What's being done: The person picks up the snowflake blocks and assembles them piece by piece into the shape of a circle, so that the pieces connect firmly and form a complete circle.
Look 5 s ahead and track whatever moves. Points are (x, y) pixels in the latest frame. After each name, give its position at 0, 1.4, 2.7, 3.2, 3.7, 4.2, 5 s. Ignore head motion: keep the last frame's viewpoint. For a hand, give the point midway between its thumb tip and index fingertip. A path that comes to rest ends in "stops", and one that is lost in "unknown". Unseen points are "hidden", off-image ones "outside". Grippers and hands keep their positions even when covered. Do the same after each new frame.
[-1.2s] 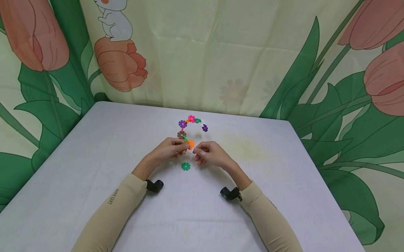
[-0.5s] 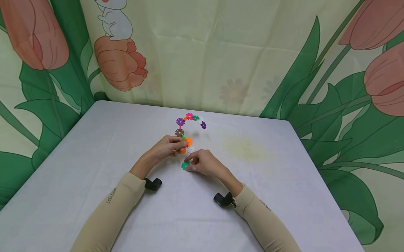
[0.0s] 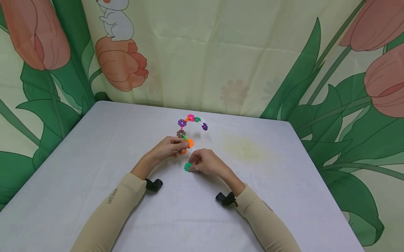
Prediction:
green snowflake block: (188, 167) (200, 148) (198, 147) (198, 147) (197, 148) (197, 147) (193, 143)
right hand: (191, 168) (204, 150) (202, 149) (202, 149) (201, 150) (200, 150) (198, 151)

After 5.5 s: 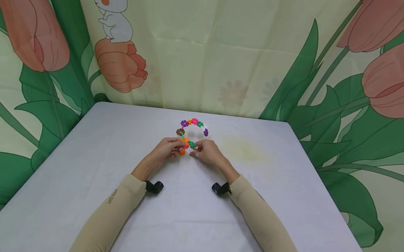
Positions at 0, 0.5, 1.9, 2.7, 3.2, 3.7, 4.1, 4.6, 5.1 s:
white snowflake block: (189, 150) (193, 153) (200, 147) (198, 149) (198, 149) (198, 150) (198, 150) (197, 147) (194, 148)
left hand: (187, 144) (188, 144) (189, 145) (189, 146) (189, 147) (189, 148) (189, 148) (190, 147) (193, 153)
right hand: (193, 153) (199, 155) (203, 148) (202, 151) (202, 152) (201, 152) (201, 152) (200, 150) (197, 151)

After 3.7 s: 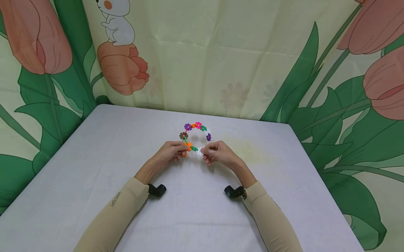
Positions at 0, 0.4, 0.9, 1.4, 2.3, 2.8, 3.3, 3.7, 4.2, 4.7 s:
curved chain of multicolored snowflake blocks: (188, 127) (188, 127) (189, 127) (188, 126) (181, 119) (181, 120) (182, 120) (183, 121) stops
green snowflake block: (194, 149) (195, 149) (195, 146) (191, 146) (184, 139) stops
white snowflake block: (199, 152) (199, 152) (199, 149) (196, 150) (190, 142) (190, 143) (190, 143) (191, 144) stops
pink snowflake block: (187, 149) (187, 149) (187, 149) (187, 149) (187, 149) (188, 149) (195, 156) (198, 154) (199, 145) (197, 144)
right hand: (203, 154) (203, 154) (202, 152) (199, 152) (192, 149) (192, 149) (198, 157) (201, 156) (201, 148) (200, 147)

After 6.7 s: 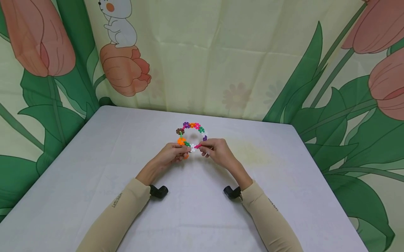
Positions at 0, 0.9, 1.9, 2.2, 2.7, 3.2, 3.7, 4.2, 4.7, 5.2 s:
curved chain of multicolored snowflake blocks: (186, 125) (190, 122) (192, 120) (193, 120) (194, 121) (197, 121) stops
green snowflake block: (187, 144) (185, 139) stops
white snowflake block: (193, 148) (190, 142) stops
orange snowflake block: (186, 156) (186, 156) (191, 157) (201, 154) (203, 149) (202, 146) stops
left hand: (192, 152) (193, 145) (189, 143) (189, 143) (190, 144) (191, 146) stops
right hand: (200, 149) (197, 144) (192, 159) (201, 159) (205, 152) (204, 149) (203, 150) stops

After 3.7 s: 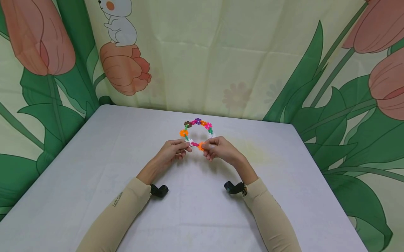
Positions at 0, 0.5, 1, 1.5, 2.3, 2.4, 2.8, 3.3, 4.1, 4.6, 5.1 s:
right hand: (204, 149) (203, 150) (202, 151) (201, 149) (201, 147) (205, 142) (213, 140) (209, 139) (207, 141) (207, 143) (207, 146)

